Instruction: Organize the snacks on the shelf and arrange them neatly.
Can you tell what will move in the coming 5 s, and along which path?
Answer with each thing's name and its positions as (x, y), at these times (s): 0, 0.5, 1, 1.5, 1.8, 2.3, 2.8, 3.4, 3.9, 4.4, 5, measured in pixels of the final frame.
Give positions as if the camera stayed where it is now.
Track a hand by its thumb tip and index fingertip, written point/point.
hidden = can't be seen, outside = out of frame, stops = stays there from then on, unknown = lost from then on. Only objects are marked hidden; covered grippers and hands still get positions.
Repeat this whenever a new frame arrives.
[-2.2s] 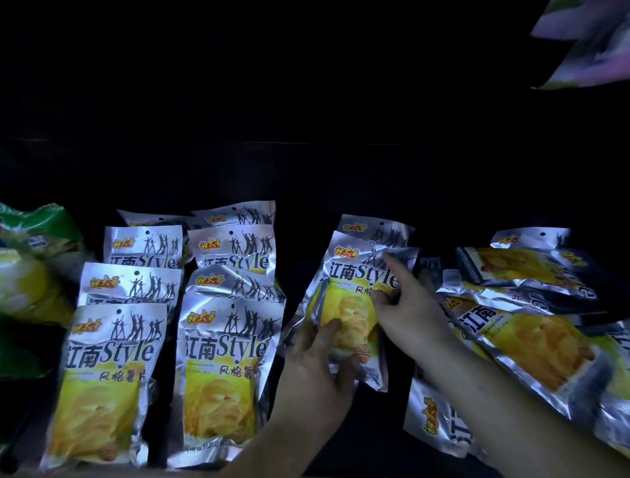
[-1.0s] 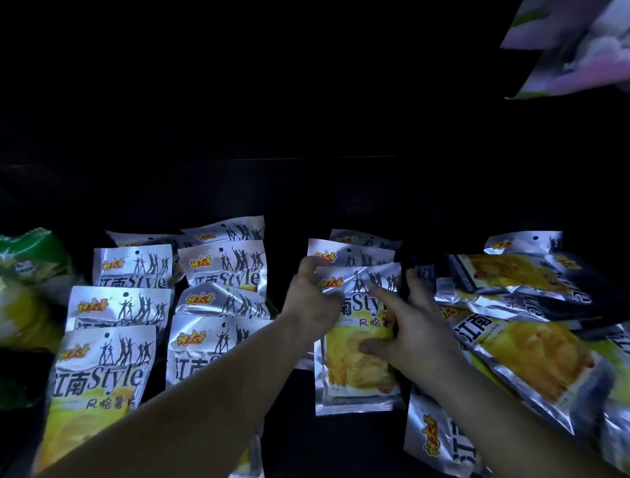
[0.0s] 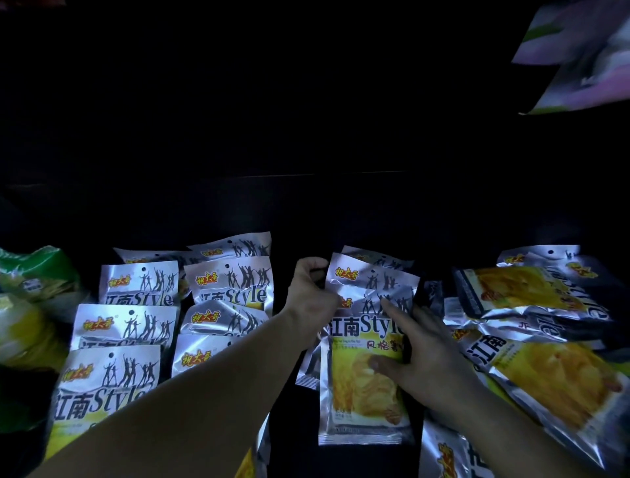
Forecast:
silver and yellow chip bag: (366, 365) (368, 367) (365, 340) (355, 328) (354, 324) (345, 328) (345, 285) stops
silver and yellow chip bag: (372, 274) (377, 273) (367, 251) (352, 247) (344, 249) stops
silver and yellow chip bag: (378, 257) (385, 254) (372, 227) (357, 218) stops
silver and yellow chip bag: hidden hidden hidden (470, 381) (470, 381) (470, 381) (450, 381) (502, 389) (421, 373) (358, 382) (349, 382)
left hand: (342, 304)/(330, 267) (350, 303)/(354, 284) (336, 279)/(343, 254) (331, 268)/(328, 244) (326, 309)/(329, 280) (341, 380)/(341, 335) (402, 412)/(404, 379) (467, 386)/(467, 395) (365, 306)/(359, 320) (345, 412)/(353, 395) (357, 459)/(352, 390)
right hand: (367, 359)/(385, 290) (366, 359)/(386, 287) (369, 340)/(388, 269) (368, 321)/(373, 276) (368, 321)/(379, 269) (359, 336)/(366, 280) (425, 350)/(423, 337) (527, 413)/(526, 350) (440, 399)/(454, 363) (380, 392)/(380, 374) (379, 407)/(366, 360)

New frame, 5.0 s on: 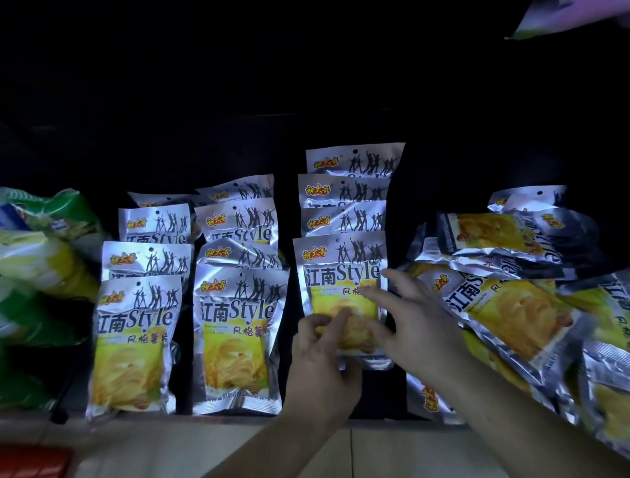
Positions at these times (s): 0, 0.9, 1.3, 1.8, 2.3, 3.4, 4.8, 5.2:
silver and yellow chip bag: (344, 299) (334, 310) (379, 335) stops
silver and yellow chip bag: (438, 399) (438, 399) (438, 399) (507, 375) (558, 383) (483, 307) (447, 276) (491, 312)
silver and yellow chip bag: (512, 317) (512, 317) (497, 303) (528, 326) stops
silver and yellow chip bag: (607, 394) (607, 394) (607, 394) outside outside (587, 282) (486, 204) (612, 263)
left hand: (350, 360)/(347, 310) (339, 356)/(344, 321) (435, 399)/(436, 373) (459, 367)/(485, 345) (520, 360)/(563, 291) (460, 257)/(461, 234) (419, 224)/(416, 199) (469, 248)/(461, 220)
right hand: (370, 322)/(360, 285) (368, 325)/(361, 284) (515, 334)/(512, 315) (578, 405)/(569, 349) outside outside (576, 196)/(576, 200) outside

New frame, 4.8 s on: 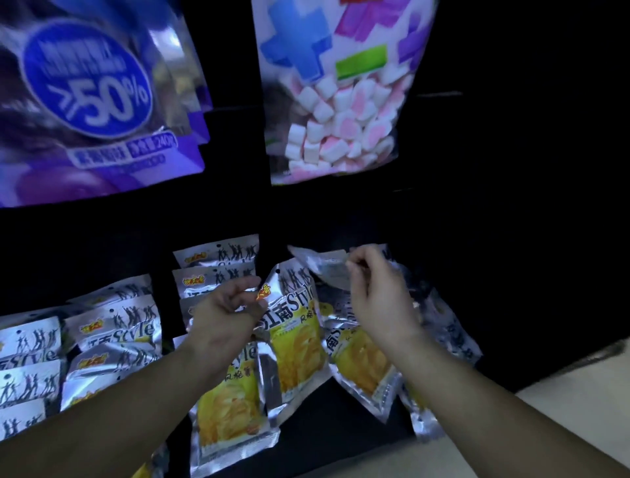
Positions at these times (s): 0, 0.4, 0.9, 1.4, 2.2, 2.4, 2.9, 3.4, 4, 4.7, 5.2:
silver and yellow chip bag: (292, 337) (323, 361) (323, 363) (326, 370) (322, 450) (301, 391) (233, 413) (240, 392) (226, 395) (315, 396) (287, 413)
silver and yellow chip bag: hidden hidden hidden hidden (339, 361) (340, 354) (247, 350) (268, 355) (257, 349) (330, 338) (305, 356)
silver and yellow chip bag: (361, 362) (361, 362) (361, 362) (361, 362) (361, 362) (361, 362) (361, 362) (323, 346) (312, 327) (320, 317) (327, 308)
silver and yellow chip bag: (330, 268) (421, 295) (403, 286) (403, 286) (403, 286) (403, 286) (403, 286) (403, 286) (403, 286) hidden hidden
silver and yellow chip bag: hidden hidden hidden hidden hidden hidden (325, 304) (334, 294) (345, 288) (395, 270) (410, 296)
silver and yellow chip bag: hidden hidden (419, 391) (427, 342) (437, 350) stops
left hand: (265, 300)/(262, 280) (297, 314)/(293, 292) (298, 321)/(296, 300) (302, 330)/(302, 313) (298, 319)/(286, 286) (309, 349)/(292, 325) (222, 338)/(230, 331) (244, 344)/(252, 331) (231, 339)/(237, 327) (309, 336)/(313, 322) (287, 351)/(289, 337)
right hand: (352, 266)/(352, 269) (433, 346)/(422, 334) (387, 412)/(391, 368) (406, 348)/(405, 309) (345, 348)/(375, 288) (350, 333)/(358, 307) (350, 330)/(336, 311) (313, 373)/(307, 320) (327, 310)/(317, 311) (428, 301)/(420, 299) (406, 342)/(416, 328)

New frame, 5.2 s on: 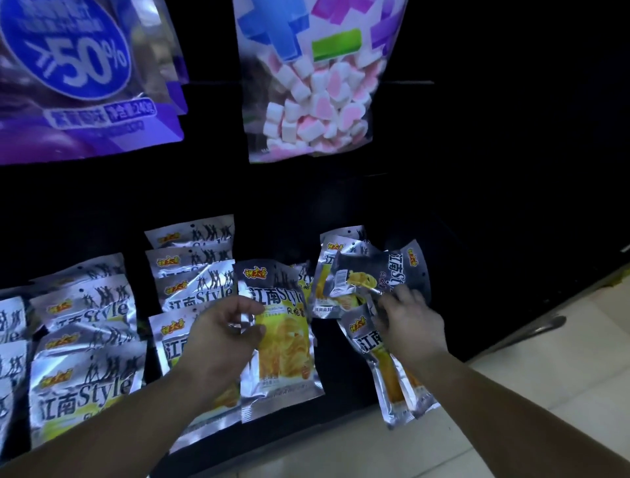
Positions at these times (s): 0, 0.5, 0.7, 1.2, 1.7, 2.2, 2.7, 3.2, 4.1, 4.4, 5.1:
silver and yellow chip bag: (261, 379) (256, 384) (255, 389) (218, 385) (203, 384) (204, 391) (205, 389) (288, 398) (281, 256) (292, 227) (287, 220)
silver and yellow chip bag: (280, 332) (274, 334) (278, 340) (242, 332) (229, 332) (232, 338) (234, 338) hidden hidden hidden hidden
silver and yellow chip bag: (303, 281) (303, 281) (303, 281) (290, 298) (284, 315) (291, 337) (301, 335) (288, 327) (297, 337) (298, 301) (288, 276)
silver and yellow chip bag: (415, 386) (418, 346) (421, 348) (400, 348) stops
silver and yellow chip bag: (379, 365) (362, 335) (364, 337) (358, 344) stops
left hand: (262, 325)/(264, 312) (258, 327)/(260, 314) (261, 334)/(264, 321) (221, 325)/(221, 311) (212, 329)/(214, 316) (213, 333)/(216, 320) (216, 333)/(218, 320) (257, 322)/(255, 305) (279, 336)/(272, 310) (254, 310)/(254, 283) (251, 327)/(252, 283)
right hand: (374, 317)/(383, 305) (337, 333)/(355, 308) (342, 326)/(356, 309) (296, 336)/(292, 323) (294, 354)/(298, 344) (293, 350)/(296, 331) (320, 342)/(307, 314) (328, 322)/(318, 292) (295, 318)/(300, 277) (302, 293)/(302, 242) (290, 273)/(296, 228)

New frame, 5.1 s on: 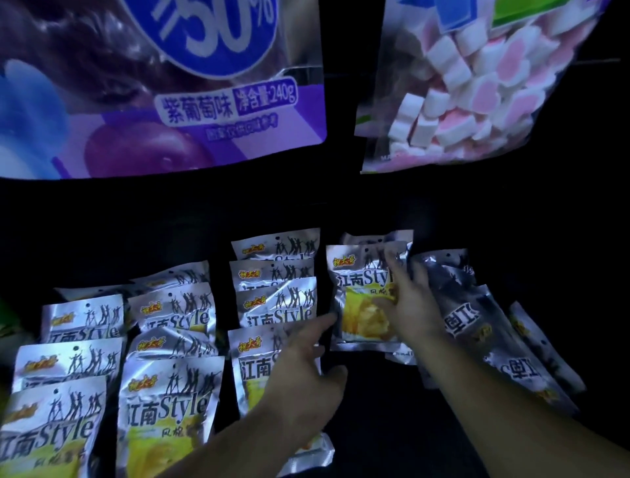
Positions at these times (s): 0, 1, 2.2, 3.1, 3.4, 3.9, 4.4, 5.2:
silver and yellow chip bag: (367, 298) (357, 282) stops
silver and yellow chip bag: (584, 462) (584, 462) outside outside outside outside outside outside
silver and yellow chip bag: (507, 437) (507, 437) (528, 433) (416, 305) (477, 311) (503, 337) (545, 350) (515, 379)
left hand: (338, 367)/(342, 314) outside (530, 457)/(494, 415) (361, 402)/(329, 424) (400, 434)/(345, 398) (428, 459)/(435, 420) outside/(476, 418) outside
right hand: (377, 299)/(389, 248) (563, 465)/outside outside outside outside/(575, 457) outside/(583, 471) outside/(624, 452) outside

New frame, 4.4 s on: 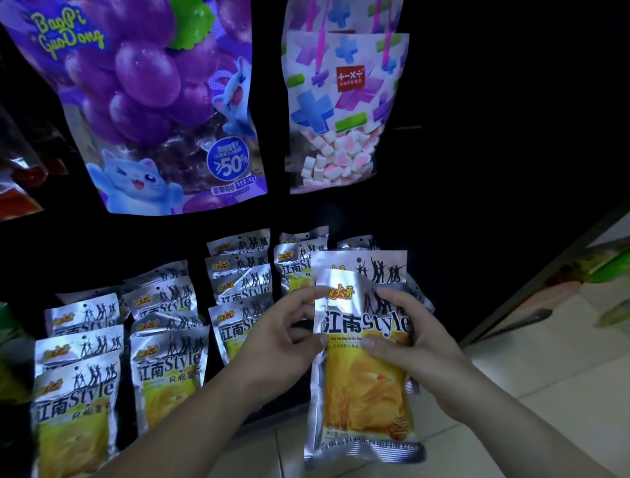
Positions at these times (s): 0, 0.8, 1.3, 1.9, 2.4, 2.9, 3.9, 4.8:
silver and yellow chip bag: hidden hidden (370, 295) (387, 290) (371, 276) (385, 302) (404, 343) (404, 343)
silver and yellow chip bag: (364, 367) (376, 388) (301, 366) (314, 318) (315, 338) (332, 324) (315, 315) (313, 317)
silver and yellow chip bag: (360, 266) (353, 281) (273, 284) (294, 262) (300, 277) (310, 266) (301, 274) (294, 270)
left hand: (325, 334)/(332, 290) (358, 379)/(358, 309) (289, 361)/(282, 301) (308, 300)/(289, 268) (309, 330)/(301, 288) (327, 291)/(305, 272) (288, 310)/(292, 284) (325, 344)/(316, 311)
right hand: (363, 345)/(375, 291) (371, 384)/(369, 319) (367, 318)/(362, 303) (360, 290)/(365, 282) (378, 251)/(377, 247) (403, 294)/(421, 291) (325, 349)/(314, 310) (337, 321)/(333, 309)

